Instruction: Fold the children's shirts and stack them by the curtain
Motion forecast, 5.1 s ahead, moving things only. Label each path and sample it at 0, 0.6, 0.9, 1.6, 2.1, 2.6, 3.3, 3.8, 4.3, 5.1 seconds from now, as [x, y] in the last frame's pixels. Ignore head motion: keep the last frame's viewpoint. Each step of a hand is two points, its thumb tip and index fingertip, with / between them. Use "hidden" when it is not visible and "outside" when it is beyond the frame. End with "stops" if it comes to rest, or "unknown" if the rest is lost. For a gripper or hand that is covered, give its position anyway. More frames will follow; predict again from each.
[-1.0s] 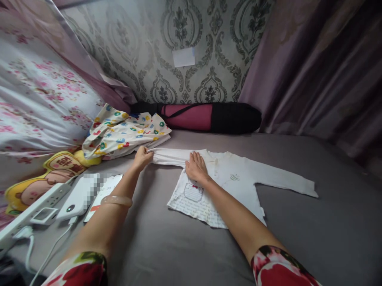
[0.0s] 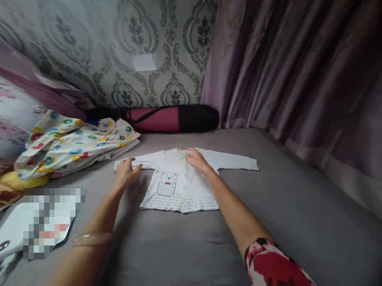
white long-sleeved child's shirt: [183, 179] [187, 180] [188, 179] [185, 180] [187, 180] [190, 180] [192, 180] [189, 181] stops
left hand: [140, 165]/[135, 160] [189, 171]/[191, 165] [202, 166]/[205, 160] [214, 165]/[212, 155] [218, 166]/[212, 154] [219, 169]/[213, 152] [190, 150]/[187, 150] [182, 152]/[182, 155] [186, 159]/[183, 152] [180, 160]/[182, 153]
right hand: [187, 154]/[187, 148] [248, 156]/[244, 155] [249, 159]/[249, 157] [251, 161]/[254, 161] [248, 151]/[248, 151] [236, 139]/[236, 140] [215, 142]/[215, 143] [196, 150]/[195, 152] [226, 140]/[217, 144] [201, 159]/[205, 152]

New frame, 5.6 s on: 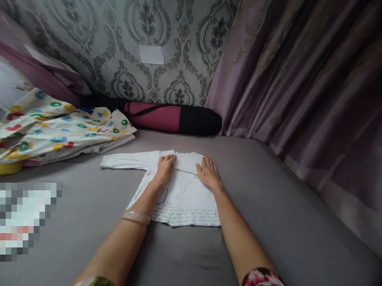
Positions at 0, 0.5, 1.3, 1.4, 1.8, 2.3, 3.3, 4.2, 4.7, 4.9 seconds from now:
left hand: [172, 165]/[178, 158] [167, 166]/[175, 158] [160, 184]/[162, 176] [159, 184]/[162, 176] [159, 184]/[162, 176] [159, 184]/[162, 177] [139, 169]/[142, 164] [111, 160]/[106, 165] [108, 154]/[108, 155] [107, 151]/[110, 147]
right hand: [198, 165]/[204, 158] [198, 164]/[204, 158] [192, 162]/[198, 156] [192, 162]/[198, 155] [181, 162]/[185, 154] [176, 162]/[178, 156] [162, 166]/[169, 156] [162, 166]/[169, 156] [151, 159]/[153, 155] [146, 161]/[153, 153]

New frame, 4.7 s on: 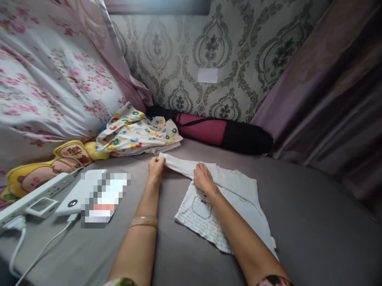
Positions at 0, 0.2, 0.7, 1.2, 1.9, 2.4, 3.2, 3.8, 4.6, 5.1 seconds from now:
white long-sleeved child's shirt: [224, 203] [224, 204] [223, 204] [223, 204] [222, 205] [217, 204] [215, 203] [220, 204] stops
left hand: [164, 159]/[163, 159] [165, 156]/[166, 153] [174, 152]/[176, 147] [170, 152]/[171, 146] [192, 151]/[190, 153] [195, 154]/[201, 157] [205, 180]/[206, 172] [207, 185]/[208, 178] [201, 182]/[203, 175] [199, 182]/[198, 176]
right hand: [196, 170]/[196, 166] [191, 171]/[196, 164] [182, 174]/[194, 163] [190, 168]/[199, 162] [221, 167]/[214, 169] [230, 170]/[223, 172] [240, 183]/[238, 175] [217, 181]/[219, 173] [208, 173]/[213, 166] [205, 172]/[208, 164]

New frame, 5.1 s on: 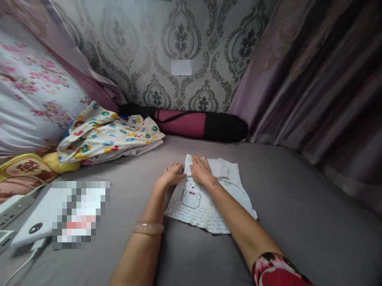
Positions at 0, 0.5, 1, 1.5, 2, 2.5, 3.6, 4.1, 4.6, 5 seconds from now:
white long-sleeved child's shirt: [211, 192] [211, 193] [209, 192] [208, 192] [208, 192] [208, 190] [211, 193] [212, 194] [214, 194] [215, 181]
left hand: [185, 175]/[185, 169] [182, 174]/[183, 172] [188, 173]/[191, 167] [189, 175]/[193, 170] [188, 176]/[191, 169] [194, 181]/[190, 168] [180, 206]/[171, 204] [168, 213]/[180, 201] [177, 205]/[182, 203] [186, 176]/[186, 174]

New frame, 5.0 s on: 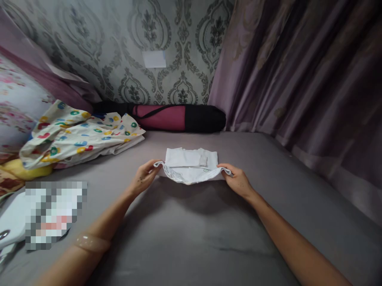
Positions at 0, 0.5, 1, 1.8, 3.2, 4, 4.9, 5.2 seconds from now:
white long-sleeved child's shirt: [192, 168] [192, 159] stops
left hand: [162, 166]/[164, 165] [168, 149]/[169, 150] [168, 156]/[168, 150] [190, 157]/[191, 151] [174, 155]/[170, 149] [172, 155]/[171, 150] [171, 157]/[172, 152] [170, 157]/[172, 153]
right hand: [221, 171]/[216, 167] [216, 154]/[213, 152] [218, 158]/[218, 150] [192, 160]/[190, 151] [204, 155]/[207, 150] [205, 156]/[209, 152] [193, 154]/[196, 149] [192, 158]/[195, 151]

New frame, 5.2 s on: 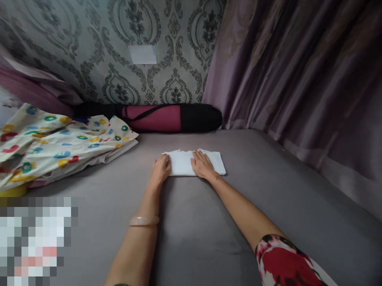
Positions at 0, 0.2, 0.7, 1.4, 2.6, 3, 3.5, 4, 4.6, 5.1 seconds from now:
left hand: [169, 161]/[171, 156] [168, 161]/[171, 156] [167, 160]/[170, 155] [160, 159]/[164, 153] [158, 158]/[162, 151] [181, 159]/[184, 153] [189, 164]/[188, 157] [183, 162]/[180, 156] [177, 161]/[171, 155] [187, 160]/[184, 153]
right hand: [192, 160]/[194, 153] [192, 159]/[193, 152] [182, 159]/[184, 152] [175, 161]/[178, 152] [162, 164]/[164, 154] [190, 160]/[190, 152] [191, 163]/[190, 154] [197, 160]/[200, 153] [206, 157]/[210, 151] [200, 158]/[199, 151]

